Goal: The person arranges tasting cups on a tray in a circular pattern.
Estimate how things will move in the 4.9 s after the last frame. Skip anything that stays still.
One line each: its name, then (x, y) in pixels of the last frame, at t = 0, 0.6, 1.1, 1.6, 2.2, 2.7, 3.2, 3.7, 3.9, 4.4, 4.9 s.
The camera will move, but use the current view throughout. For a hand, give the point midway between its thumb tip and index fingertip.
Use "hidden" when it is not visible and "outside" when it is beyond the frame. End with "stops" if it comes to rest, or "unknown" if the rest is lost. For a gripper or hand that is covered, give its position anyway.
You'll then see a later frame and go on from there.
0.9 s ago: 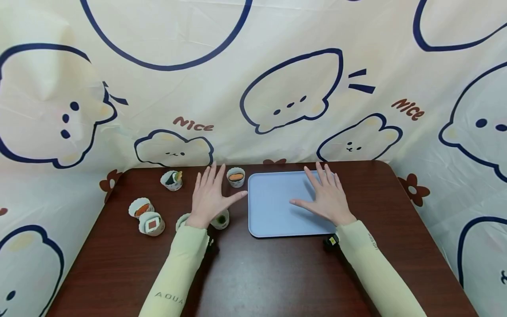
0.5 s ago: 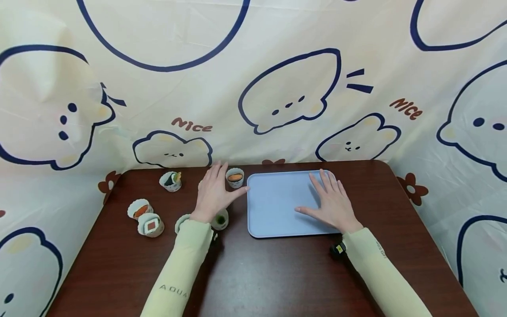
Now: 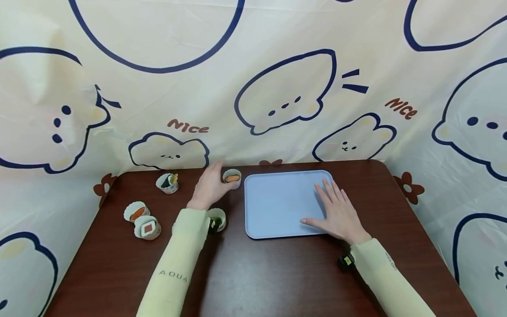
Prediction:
paper cup with orange salmon sushi: (232, 178) (232, 178) (233, 179) (233, 179) (233, 180) (233, 179) (236, 177) (242, 178) (244, 178) (256, 181) (265, 184)
left hand: (226, 171) (228, 174) (227, 177) (227, 178) (228, 178) (229, 179) (233, 177) (238, 179) (240, 179) (252, 181) (262, 183)
right hand: (305, 202) (318, 211) unknown

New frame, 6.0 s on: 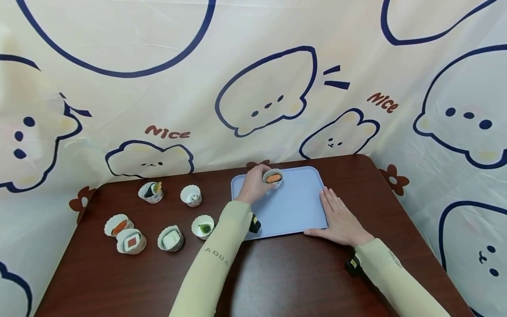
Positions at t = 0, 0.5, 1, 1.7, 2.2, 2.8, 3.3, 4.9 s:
left hand: (269, 178) (271, 176) (272, 176) (271, 174) (265, 172) (250, 174) (238, 178) (203, 212)

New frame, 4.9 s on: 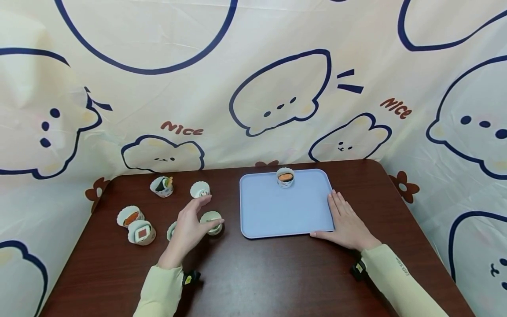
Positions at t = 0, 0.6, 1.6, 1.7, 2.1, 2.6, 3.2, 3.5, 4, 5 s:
paper cup with green-topped sushi: (212, 223) (211, 223) (211, 222) (210, 222) (211, 221) (211, 221) (219, 215) (224, 213) (234, 209) (249, 204)
left hand: (212, 209) (210, 219) (206, 221) (206, 221) (206, 221) (207, 220) (215, 214) (221, 211) (231, 209) (246, 203)

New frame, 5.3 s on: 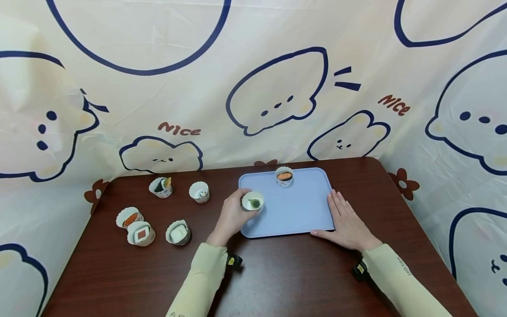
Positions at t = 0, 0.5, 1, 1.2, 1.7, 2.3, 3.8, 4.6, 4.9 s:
paper cup with green-topped sushi: (253, 203) (261, 200) (269, 201) (271, 202) (274, 201) (280, 201) (296, 192) (301, 190) (301, 188)
left hand: (250, 201) (258, 200) (266, 199) (268, 201) (272, 200) (276, 199) (291, 191) (294, 189) (295, 187)

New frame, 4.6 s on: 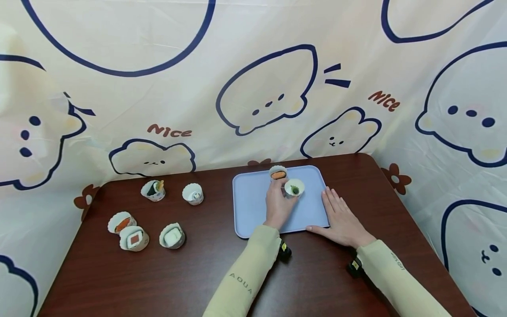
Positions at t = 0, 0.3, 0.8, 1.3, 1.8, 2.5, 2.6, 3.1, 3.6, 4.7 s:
left hand: (288, 188) (289, 186) (289, 186) (287, 185) (275, 175) (255, 171) (253, 171) (236, 170) (216, 173) (183, 183)

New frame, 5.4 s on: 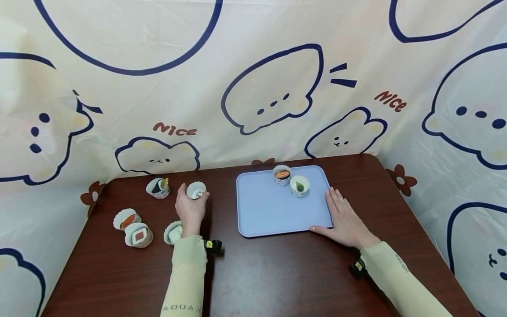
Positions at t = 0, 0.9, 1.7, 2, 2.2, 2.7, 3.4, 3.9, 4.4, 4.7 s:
paper cup with small white food piece: (196, 191) (197, 192) (199, 187) (203, 185) (205, 184) (212, 182) (223, 180) (233, 179) (244, 180) (251, 181)
left hand: (191, 188) (192, 192) (195, 187) (199, 185) (201, 184) (208, 182) (219, 180) (230, 180) (240, 182) (246, 183)

